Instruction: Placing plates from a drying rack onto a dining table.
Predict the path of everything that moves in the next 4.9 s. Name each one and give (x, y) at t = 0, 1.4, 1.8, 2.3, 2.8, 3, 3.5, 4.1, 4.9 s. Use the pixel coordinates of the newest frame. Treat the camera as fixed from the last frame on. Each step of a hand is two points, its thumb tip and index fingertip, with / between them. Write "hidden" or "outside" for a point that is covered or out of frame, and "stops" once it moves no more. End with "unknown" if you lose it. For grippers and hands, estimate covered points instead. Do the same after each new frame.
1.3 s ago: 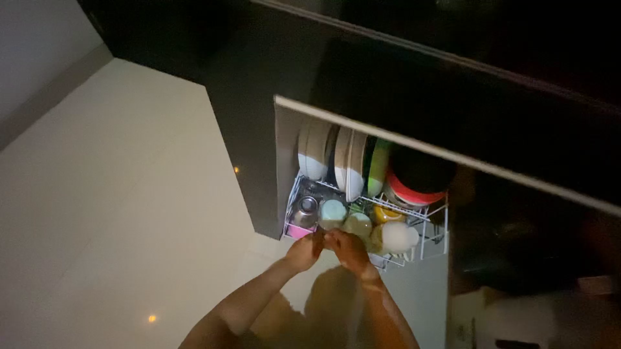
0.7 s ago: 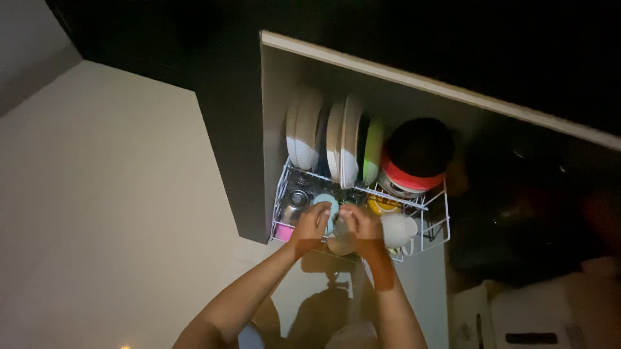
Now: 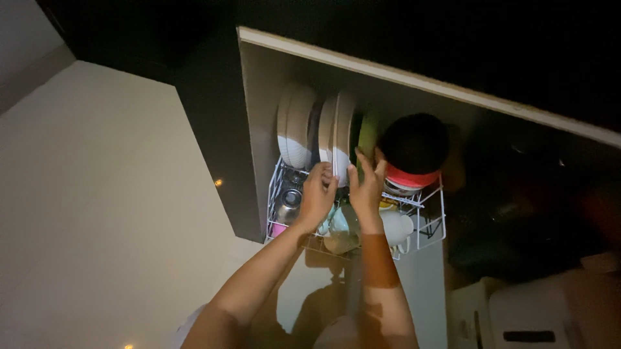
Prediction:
white square plate: (343, 138) (344, 134) (345, 132) (348, 129) (351, 127) (350, 130) stops
left hand: (338, 178)/(333, 167) (335, 183)/(332, 171) (335, 182)/(337, 171) (334, 181)/(336, 171) (338, 181)/(340, 176) (342, 184)/(341, 179) (344, 173)/(343, 174) (340, 154)/(340, 157) (338, 144)/(335, 148)
right hand: (349, 168)/(356, 152) (331, 164)/(348, 154) (332, 164)/(349, 156) (333, 160)/(351, 154) (335, 153)/(353, 150) (336, 152)/(353, 149) (352, 176)/(361, 160) (337, 193)/(355, 174) (348, 188)/(354, 184)

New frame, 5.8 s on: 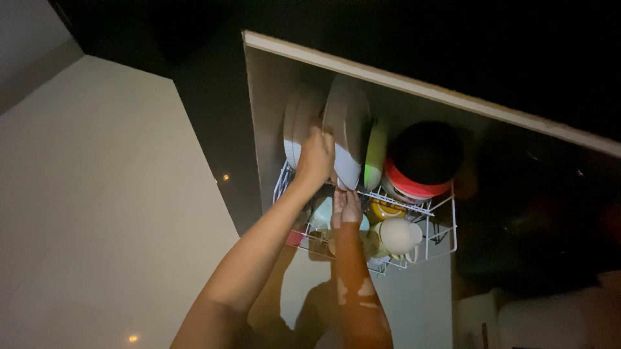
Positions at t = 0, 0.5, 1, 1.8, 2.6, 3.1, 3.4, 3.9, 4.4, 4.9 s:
white square plate: (345, 131) (341, 132) (336, 129) (316, 134) (315, 249) (332, 276) (331, 264) (310, 267) (247, 222) hidden
left hand: (325, 138)/(324, 142) (321, 133)/(317, 135) (312, 127)/(311, 134) (278, 164)/(282, 164) (267, 294)/(266, 288) (284, 293)/(284, 275) (259, 254)/(275, 219) (237, 248)/(243, 255) (97, 207)/(126, 239) unknown
right hand: (351, 191)/(352, 189) (353, 189)/(372, 194) (356, 188)/(378, 189) (356, 185)/(378, 190) (374, 223)/(367, 218) (397, 269)/(393, 266) (396, 265)/(390, 254) (375, 250)/(365, 252) (374, 177)/(360, 185) (251, 169)/(278, 163)

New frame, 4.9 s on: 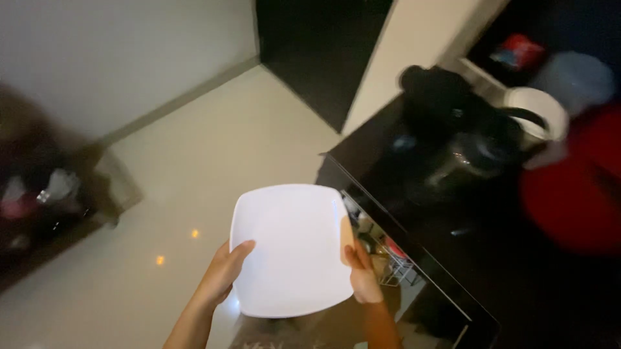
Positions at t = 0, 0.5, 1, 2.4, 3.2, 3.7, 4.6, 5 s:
white square plate: (292, 250) (162, 312) outside outside outside outside outside outside
left hand: (247, 246)/(250, 242) outside outside outside outside outside unknown
right hand: (349, 248)/(351, 239) (232, 275)/(232, 260) outside outside outside outside outside outside

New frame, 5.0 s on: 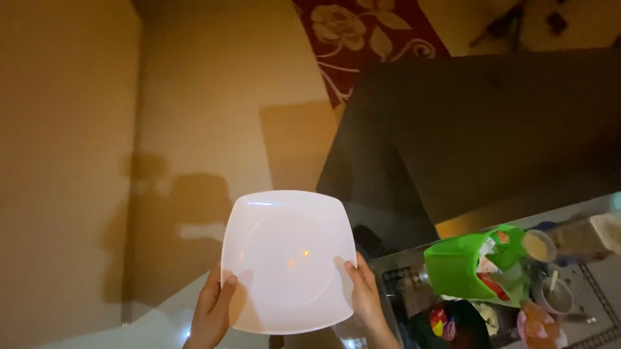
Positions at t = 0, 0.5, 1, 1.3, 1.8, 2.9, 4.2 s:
white square plate: (288, 262) (303, 222) (325, 192) (316, 179) (305, 185) (346, 264) outside
left hand: (232, 282)/(235, 259) (256, 231)/(260, 217) (279, 198)/(288, 187) (269, 181)/(279, 173) (265, 172)/(281, 169) (333, 221)/(360, 224) (364, 304)/(385, 327)
right hand: (349, 267)/(344, 254) (354, 254)/(352, 242) (362, 239)/(359, 229) (347, 229)/(351, 221) (317, 235)/(330, 227) (305, 333)/(327, 344) outside

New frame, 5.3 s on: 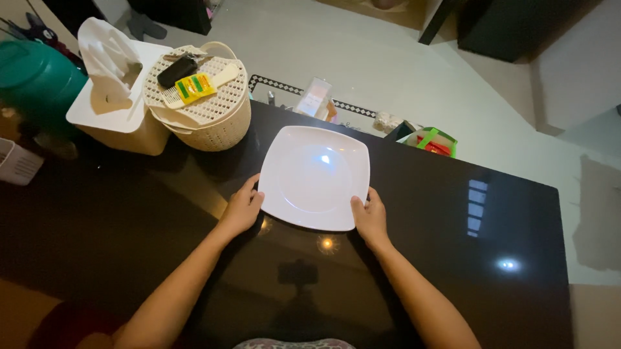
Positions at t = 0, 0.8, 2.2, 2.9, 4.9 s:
white square plate: (314, 177) (308, 178) (352, 162) stops
left hand: (260, 195)/(260, 177) (262, 196)/(260, 177) (289, 242)/(288, 216) (312, 259)/(309, 255) (458, 334)/(450, 315)
right hand: (356, 198)/(363, 188) (356, 202)/(367, 191) (393, 285)/(391, 282) (390, 281)/(388, 281) unknown

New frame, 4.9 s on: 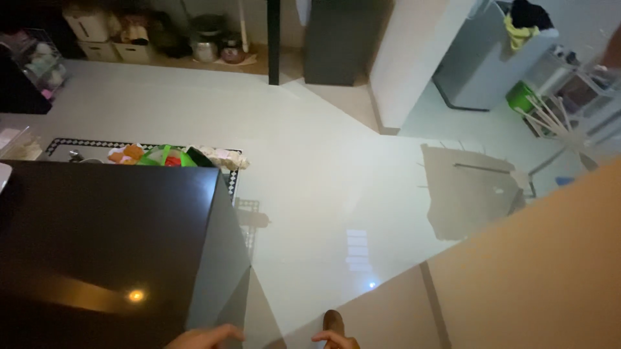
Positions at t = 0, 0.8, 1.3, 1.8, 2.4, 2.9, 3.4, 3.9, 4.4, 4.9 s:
left hand: outside/(243, 334) (226, 290)/(231, 292) (184, 241)/(184, 248) (170, 168)/(169, 175) (155, 150)/(157, 155) (127, 96)/(128, 103) (68, 70)/(70, 76) (48, 46)/(48, 51) outside outside

